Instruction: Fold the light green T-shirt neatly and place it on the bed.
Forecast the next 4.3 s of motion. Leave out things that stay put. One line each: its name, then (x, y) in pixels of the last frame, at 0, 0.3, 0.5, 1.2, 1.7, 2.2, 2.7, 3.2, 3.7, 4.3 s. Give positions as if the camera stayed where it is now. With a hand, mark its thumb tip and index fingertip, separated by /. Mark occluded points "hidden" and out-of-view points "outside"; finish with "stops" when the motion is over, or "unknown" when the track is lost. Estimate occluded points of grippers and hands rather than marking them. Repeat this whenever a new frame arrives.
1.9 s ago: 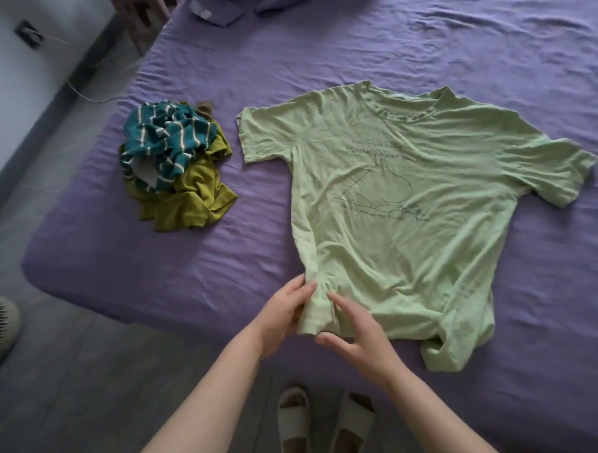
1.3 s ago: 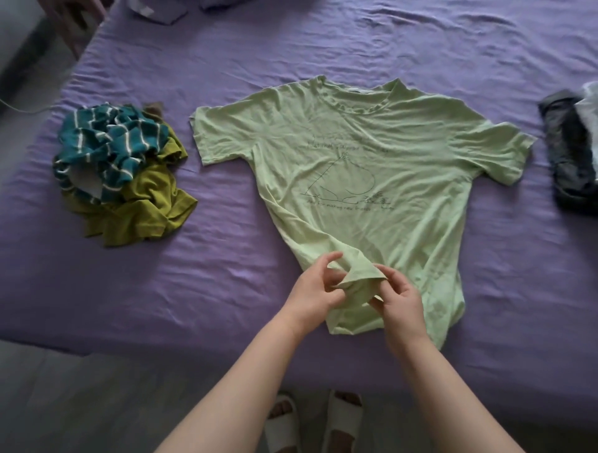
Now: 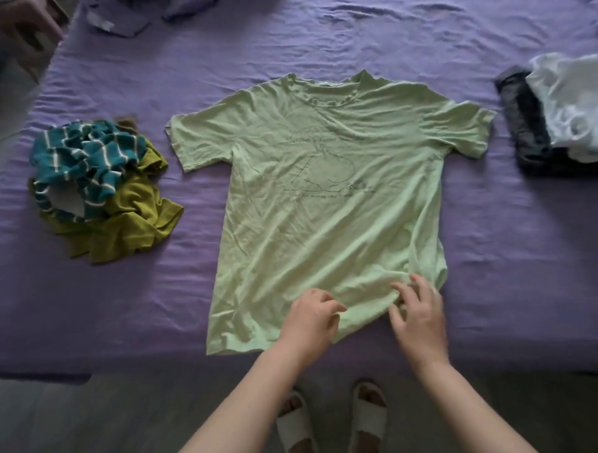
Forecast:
light green T-shirt: (332, 205) (332, 208) (344, 208) (353, 208) (362, 209) (351, 203) (352, 203) (354, 208) (354, 209) (340, 211)
left hand: (333, 315)/(338, 312) (371, 320)/(377, 306) (414, 302)/(399, 293) (416, 321)/(419, 308) (348, 332)/(342, 334) (346, 341)/(348, 327) (343, 315)/(340, 317) (350, 346)/(344, 330) (284, 314)/(288, 306) (212, 332)/(194, 299)
right hand: (391, 312)/(394, 289) (430, 293)/(436, 285) (491, 296)/(487, 286) (506, 342)/(508, 317) (394, 349)/(396, 336) (407, 326)/(406, 318) (421, 332)/(424, 330) (426, 337)/(421, 323) (377, 343)/(362, 320) (300, 350)/(285, 328)

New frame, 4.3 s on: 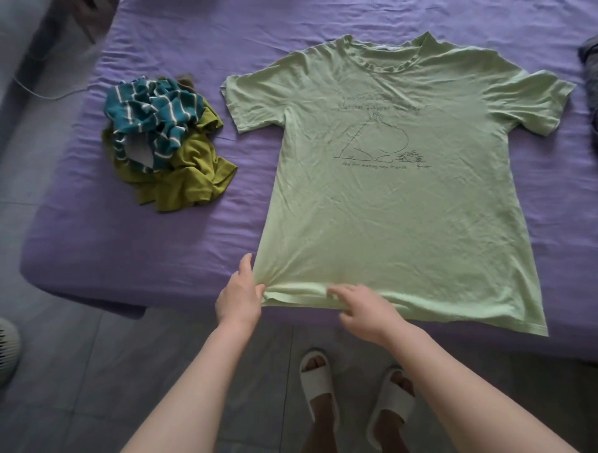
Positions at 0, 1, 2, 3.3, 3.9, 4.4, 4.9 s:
light green T-shirt: (394, 177) (399, 142) (368, 75) (394, 105) (395, 107) (389, 129) (383, 124)
left hand: (260, 282)/(245, 251) (295, 154)/(282, 148) (263, 54)/(256, 55) (303, 47)/(300, 50) (354, 96)/(354, 78) (376, 78)/(359, 64) (486, 112)/(484, 88)
right hand: (341, 306)/(326, 286) (351, 151)/(338, 144) (292, 79)/(301, 62) (345, 75)/(347, 72) (366, 67)/(364, 54) (428, 96)/(428, 79) (528, 116)/(550, 97)

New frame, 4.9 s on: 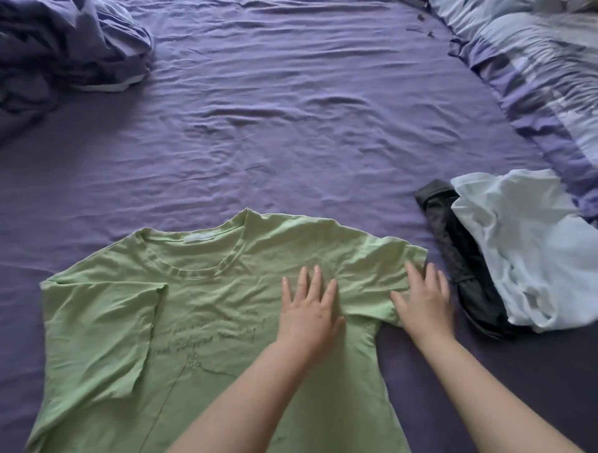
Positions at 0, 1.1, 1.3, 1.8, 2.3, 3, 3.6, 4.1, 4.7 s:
light green T-shirt: (220, 341) (214, 357) (215, 367) outside outside outside (239, 452) (236, 402) (240, 356)
left hand: (343, 311)/(332, 271) (293, 273)/(271, 245) (306, 297)/(300, 255) (296, 451)/(290, 397) outside outside outside outside (148, 339)/(136, 348)
right hand: (393, 293)/(408, 263) (329, 328)/(332, 306) (322, 336)/(328, 293) outside/(308, 416) outside outside outside outside (264, 335)/(250, 306)

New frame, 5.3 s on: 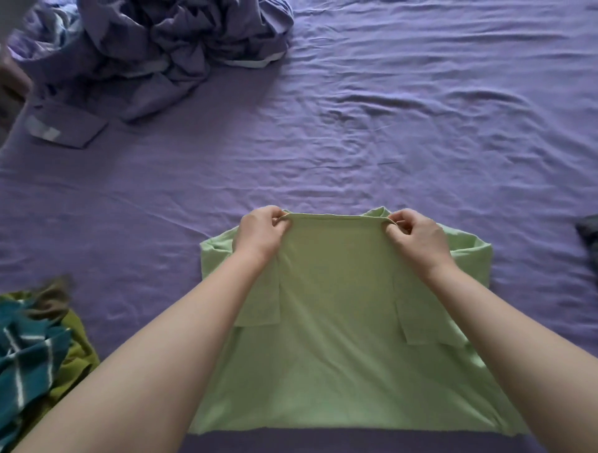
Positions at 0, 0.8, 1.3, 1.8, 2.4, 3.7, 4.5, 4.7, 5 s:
light green T-shirt: (341, 322) (326, 326) (334, 323) (329, 322) (364, 316) (353, 312) (361, 314) (365, 314) (378, 314)
left hand: (288, 217)/(286, 216) (399, 275)/(386, 246) (412, 270)/(397, 236) (411, 261)/(398, 237) (275, 316)/(276, 285) (183, 243)/(184, 252) (196, 257)/(223, 273) (215, 245)/(235, 267) (246, 253)/(230, 228)
right hand: (386, 223)/(385, 220) (407, 336)/(411, 288) (468, 243)/(468, 250) (417, 254)/(417, 235) (284, 296)/(290, 271) (250, 293)/(261, 259) (208, 325)/(225, 279) (191, 331)/(220, 279) (231, 352)/(234, 285)

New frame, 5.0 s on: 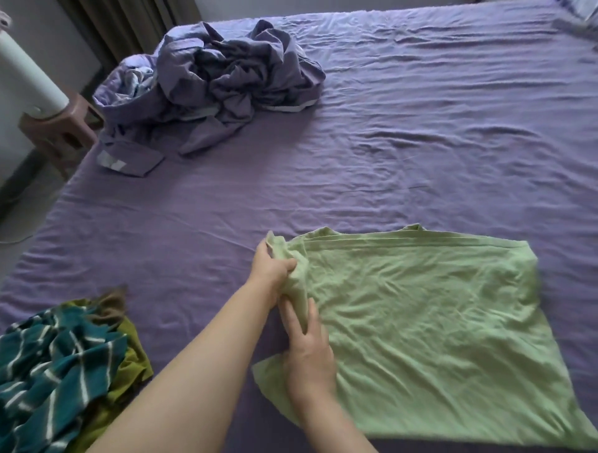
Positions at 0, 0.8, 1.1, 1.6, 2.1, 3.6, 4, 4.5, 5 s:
light green T-shirt: (420, 332) (542, 341) (551, 333) (575, 329) outside outside outside (549, 427) outside
left hand: (296, 263)/(278, 242) (456, 278)/(489, 265) (464, 265)/(491, 242) (470, 260)/(482, 248) (504, 243)/(502, 233) outside (414, 356)/(409, 353) (420, 361)/(406, 374) (582, 280)/(576, 284)
right hand: (283, 359)/(288, 291) (451, 367)/(482, 318) (504, 378)/(490, 355) (541, 407)/(538, 385) (565, 415)/(582, 375) outside (537, 401)/(544, 368) (522, 399)/(545, 403) outside

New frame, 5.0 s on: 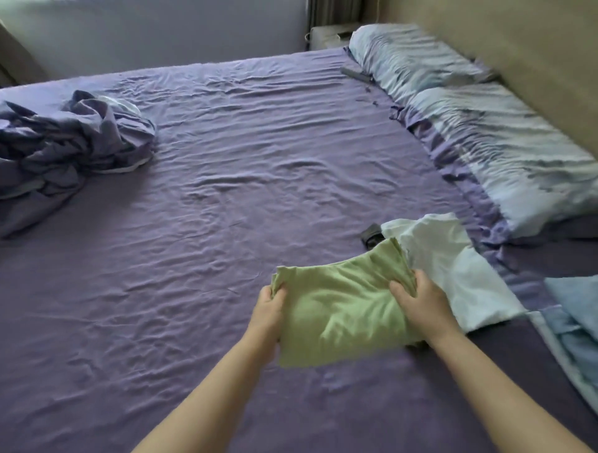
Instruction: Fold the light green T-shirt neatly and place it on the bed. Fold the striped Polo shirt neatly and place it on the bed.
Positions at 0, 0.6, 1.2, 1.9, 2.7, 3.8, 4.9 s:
light green T-shirt: (344, 308) (440, 275) (436, 273) (438, 262) stops
left hand: (285, 286)/(286, 289) (416, 261)/(410, 234) (423, 299)/(405, 274) (235, 442)/(215, 442) unknown
right hand: (390, 281)/(399, 272) (486, 263)/(497, 233) (447, 286)/(457, 267) (265, 408)/(275, 371) unknown

